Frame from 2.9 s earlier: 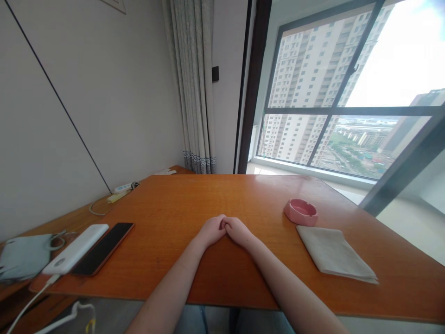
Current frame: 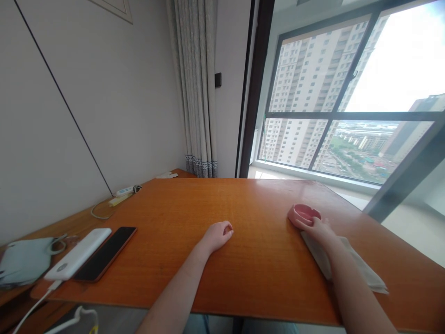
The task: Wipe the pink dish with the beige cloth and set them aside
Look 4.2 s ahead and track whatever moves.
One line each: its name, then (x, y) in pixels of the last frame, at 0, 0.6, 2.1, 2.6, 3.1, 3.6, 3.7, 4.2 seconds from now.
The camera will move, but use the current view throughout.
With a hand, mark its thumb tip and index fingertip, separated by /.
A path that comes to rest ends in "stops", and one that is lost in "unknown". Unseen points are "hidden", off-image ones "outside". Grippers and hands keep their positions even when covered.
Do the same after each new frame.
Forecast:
pink dish: (304, 216) (244, 231) (159, 217) (156, 218) stops
beige cloth: (344, 262) (344, 262) (303, 247) (180, 256) (139, 255) (135, 257) stops
left hand: (233, 233)/(232, 232) (246, 252)/(245, 243) (172, 222)/(168, 211) (173, 252)/(170, 239) (126, 249)/(121, 238) (227, 231)/(229, 229) (233, 229)/(234, 231) (236, 230)/(235, 235)
right hand: (297, 220)/(307, 220) (247, 248)/(247, 238) (306, 232)/(302, 232) (221, 257)/(221, 245) (248, 243)/(246, 239) (234, 224)/(236, 226) (232, 223)/(236, 227) (234, 228)/(236, 227)

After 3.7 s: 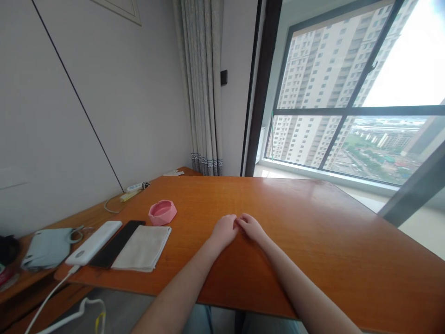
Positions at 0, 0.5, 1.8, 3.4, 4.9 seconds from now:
pink dish: (163, 212) (163, 212) (163, 212) (237, 222) (237, 225)
left hand: (236, 227)/(237, 229) (239, 228)/(237, 232) (241, 232)/(239, 234) (243, 237)/(241, 232) (139, 233)/(135, 238)
right hand: (235, 220)/(239, 225) (237, 226)/(239, 225) (235, 231)/(239, 229) (247, 211)/(245, 206) (253, 211)/(251, 208)

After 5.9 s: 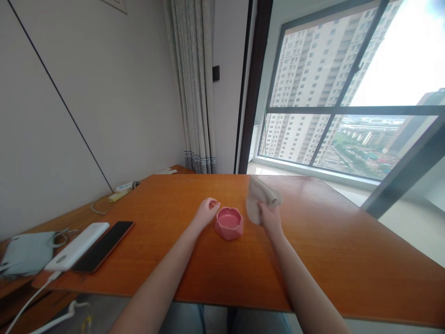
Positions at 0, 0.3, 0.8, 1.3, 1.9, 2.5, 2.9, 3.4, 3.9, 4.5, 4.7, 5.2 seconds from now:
pink dish: (229, 223) (227, 224) (228, 209) (220, 209) (219, 205) (219, 205) (223, 205) (218, 209) stops
beige cloth: (261, 198) (232, 219) (235, 210) (228, 214) (227, 212) (227, 214) (231, 214) (225, 216) (228, 215) stops
left hand: (220, 203)/(218, 204) (220, 217)/(220, 221) (223, 208)/(223, 202) (214, 204)/(217, 208) (215, 205)/(215, 201) (217, 207)/(214, 203) (220, 208)/(216, 201) (212, 204)/(215, 207) unknown
right hand: (257, 203)/(258, 195) (233, 229)/(229, 227) (230, 222)/(226, 218) (230, 227)/(224, 226) (227, 223)/(220, 222) (226, 224)/(220, 223) (226, 223)/(221, 221) (227, 226)/(223, 227) (227, 224)/(222, 222) stops

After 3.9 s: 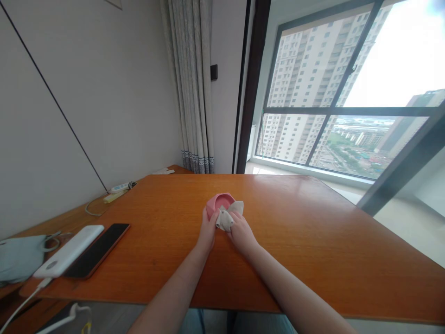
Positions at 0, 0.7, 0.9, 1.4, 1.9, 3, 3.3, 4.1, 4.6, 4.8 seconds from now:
beige cloth: (228, 216) (229, 215) (226, 216) (229, 216) (228, 216) (230, 215) (227, 219) (225, 226) (230, 224) (227, 226)
right hand: (227, 226)/(222, 224) (227, 226)/(223, 224) (225, 226)/(222, 226) (225, 225)/(222, 225) (227, 225)/(223, 226) (227, 224)/(222, 224) (227, 229)/(221, 225) (225, 230)/(219, 221) (225, 232)/(219, 225) (222, 236)/(218, 226)

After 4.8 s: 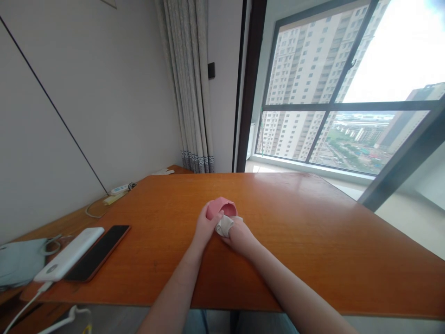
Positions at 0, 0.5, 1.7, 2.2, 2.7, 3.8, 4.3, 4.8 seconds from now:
pink dish: (222, 212) (214, 211) (221, 210) (231, 232) (220, 210) (221, 211) (231, 229) (215, 213)
beige cloth: (227, 225) (231, 216) (237, 206) (237, 213) (231, 208) (232, 208) (236, 211) (223, 213)
left hand: (221, 211)/(215, 203) (211, 205)/(209, 201) (209, 202)/(221, 199) (221, 210)/(230, 214) (214, 205)/(216, 199) (213, 204)/(220, 196) (223, 212)/(230, 211) (210, 204)/(211, 198)
right hand: (223, 234)/(218, 225) (232, 223)/(224, 215) (233, 211)/(230, 204) (238, 216)/(236, 219) (229, 215)/(234, 196) (229, 215)/(230, 200) (237, 214)/(231, 208) (226, 225)/(221, 206)

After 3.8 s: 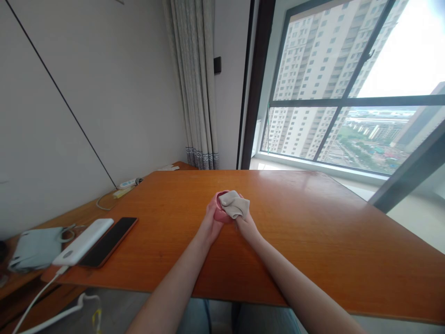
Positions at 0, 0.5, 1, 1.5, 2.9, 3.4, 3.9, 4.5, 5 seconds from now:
pink dish: (225, 207) (234, 224) (218, 208) (232, 215) (237, 204) (236, 213) (236, 209) (231, 208) (233, 217)
beige cloth: (235, 204) (240, 207) (227, 208) (243, 200) (255, 196) (248, 194) (252, 198) (249, 201) (242, 199)
left hand: (217, 199)/(224, 192) (226, 207)/(233, 207) (214, 200)/(215, 194) (225, 206)/(229, 203) (228, 205)/(226, 200) (225, 205)/(234, 208) (220, 202)/(231, 204) (227, 206)/(222, 197) (223, 204)/(228, 203)
right hand: (232, 210)/(233, 196) (240, 210)/(235, 204) (229, 220)/(224, 201) (243, 205)/(238, 194) (252, 201)/(249, 195) (250, 200)/(244, 197) (248, 201)/(241, 197) (242, 204)/(241, 197) (242, 203)/(238, 197)

